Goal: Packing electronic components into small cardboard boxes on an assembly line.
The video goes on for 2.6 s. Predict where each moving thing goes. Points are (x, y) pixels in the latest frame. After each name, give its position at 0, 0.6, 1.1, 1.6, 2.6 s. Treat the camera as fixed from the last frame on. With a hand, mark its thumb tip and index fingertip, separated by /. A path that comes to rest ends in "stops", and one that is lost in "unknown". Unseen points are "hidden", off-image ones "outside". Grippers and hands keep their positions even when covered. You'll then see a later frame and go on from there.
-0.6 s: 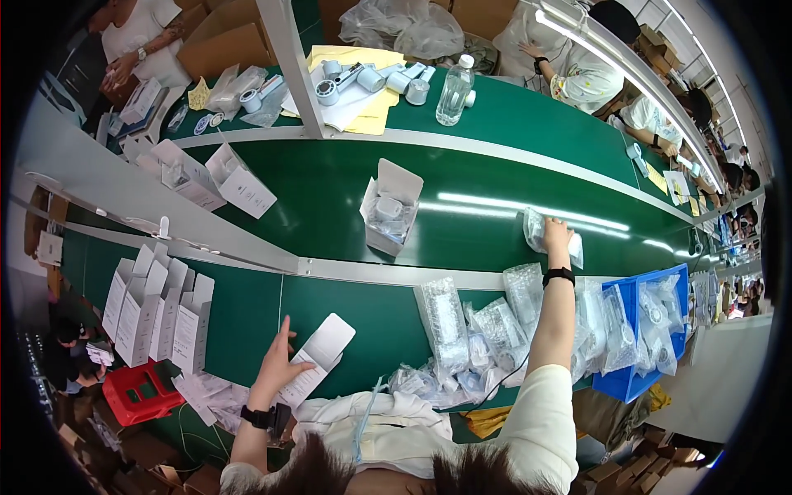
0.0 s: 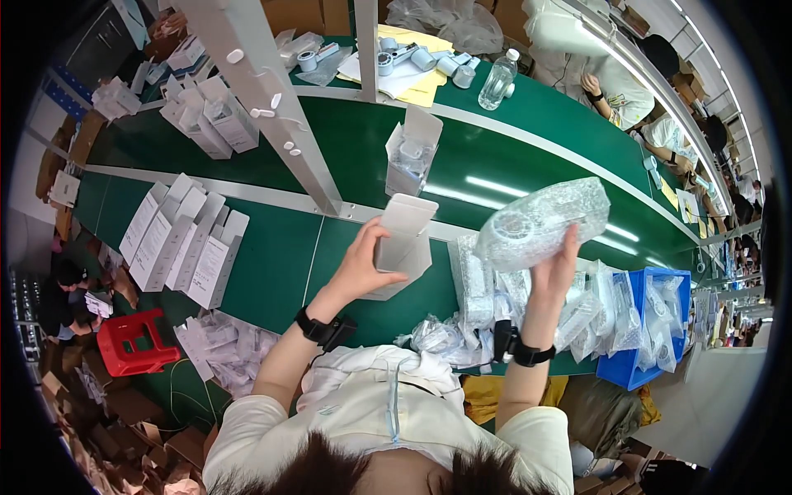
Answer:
small white cardboard box: (401, 256) (376, 257) (380, 269) (370, 274) (377, 269)
bubble-wrapped electronic device: (542, 224) (397, 254) (397, 281) (371, 286) hidden
left hand: (401, 277)/(386, 232) (390, 276)/(352, 249) (379, 297)/(354, 268) (371, 303)/(349, 262) (368, 263)/(360, 259)
right hand: (575, 227)/(574, 208) (427, 272)/(426, 254) (416, 309)/(413, 286) (426, 311)/(432, 292) (379, 302)/(369, 293)

